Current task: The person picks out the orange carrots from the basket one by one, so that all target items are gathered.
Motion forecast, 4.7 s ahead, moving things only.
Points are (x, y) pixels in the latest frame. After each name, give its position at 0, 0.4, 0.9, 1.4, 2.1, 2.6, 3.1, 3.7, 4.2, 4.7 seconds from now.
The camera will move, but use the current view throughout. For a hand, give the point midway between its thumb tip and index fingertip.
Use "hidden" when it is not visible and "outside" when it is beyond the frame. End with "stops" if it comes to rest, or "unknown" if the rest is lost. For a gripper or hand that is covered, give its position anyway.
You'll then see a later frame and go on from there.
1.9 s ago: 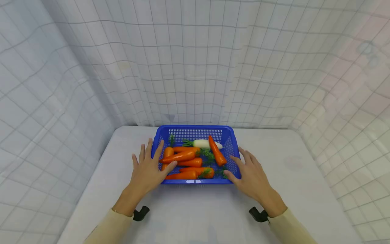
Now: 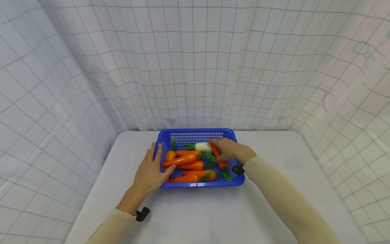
orange toy carrot: (218, 153) (218, 152) (217, 144) (223, 130) (247, 127) (250, 133) (249, 138) (251, 139) (253, 140) (255, 139)
right hand: (204, 152) (205, 150) (206, 140) (213, 127) (239, 122) (242, 134) (244, 139) (248, 139) stops

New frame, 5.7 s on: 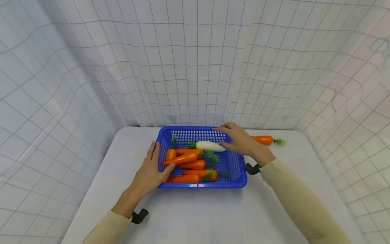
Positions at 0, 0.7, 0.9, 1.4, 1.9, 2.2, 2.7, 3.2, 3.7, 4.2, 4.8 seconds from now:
orange toy carrot: (182, 159) (182, 159) (182, 159) (181, 159) (182, 159) (183, 158) (193, 152) (205, 147) (218, 140) (232, 137) (245, 136)
right hand: (210, 137) (184, 152) (180, 157) (175, 161) (177, 160) (180, 158) (189, 154) (201, 149) (213, 142) (227, 139) (239, 139)

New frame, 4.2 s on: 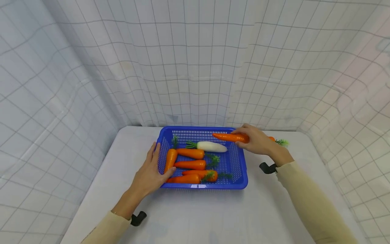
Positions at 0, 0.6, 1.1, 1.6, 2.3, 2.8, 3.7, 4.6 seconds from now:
orange toy carrot: (233, 138) (247, 137) (257, 139) (261, 144) (261, 148) (261, 150) (263, 150) (264, 153)
right hand: (228, 139) (241, 139) (251, 141) (256, 145) (257, 149) (258, 150) (259, 150) (247, 143)

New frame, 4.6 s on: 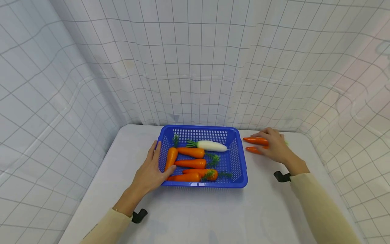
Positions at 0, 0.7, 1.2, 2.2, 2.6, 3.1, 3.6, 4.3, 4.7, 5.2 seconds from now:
orange toy carrot: (192, 163) (192, 163) (192, 163) (190, 165) (190, 168) (191, 166) (195, 159) (207, 154) (217, 150) (232, 145)
right hand: (247, 143) (225, 145) (209, 154) (189, 164) (189, 167) (189, 166) (194, 159) (205, 154) (215, 151) (230, 147)

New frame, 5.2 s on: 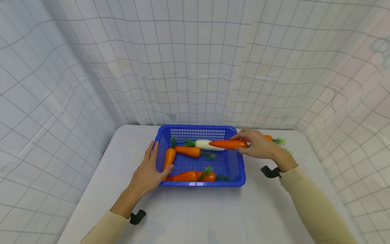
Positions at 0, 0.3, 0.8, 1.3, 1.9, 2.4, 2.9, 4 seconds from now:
orange toy carrot: (230, 144) (239, 142) (254, 142) (263, 145) (264, 154) (263, 158) stops
right hand: (228, 146) (236, 144) (252, 144) (262, 148) (262, 155) (262, 159) (263, 160) (261, 157)

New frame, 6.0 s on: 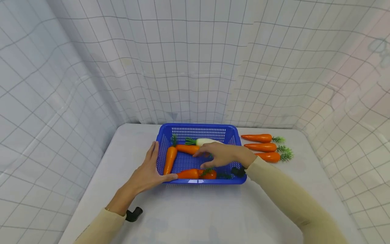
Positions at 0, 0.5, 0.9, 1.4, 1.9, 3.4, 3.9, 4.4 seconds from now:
orange toy carrot: (187, 175) (187, 175) (186, 175) (187, 175) (188, 173) (211, 156) (223, 150) (239, 148)
right hand: (191, 163) (180, 167) (183, 173) (184, 173) (185, 170) (213, 155) (227, 150) (242, 150)

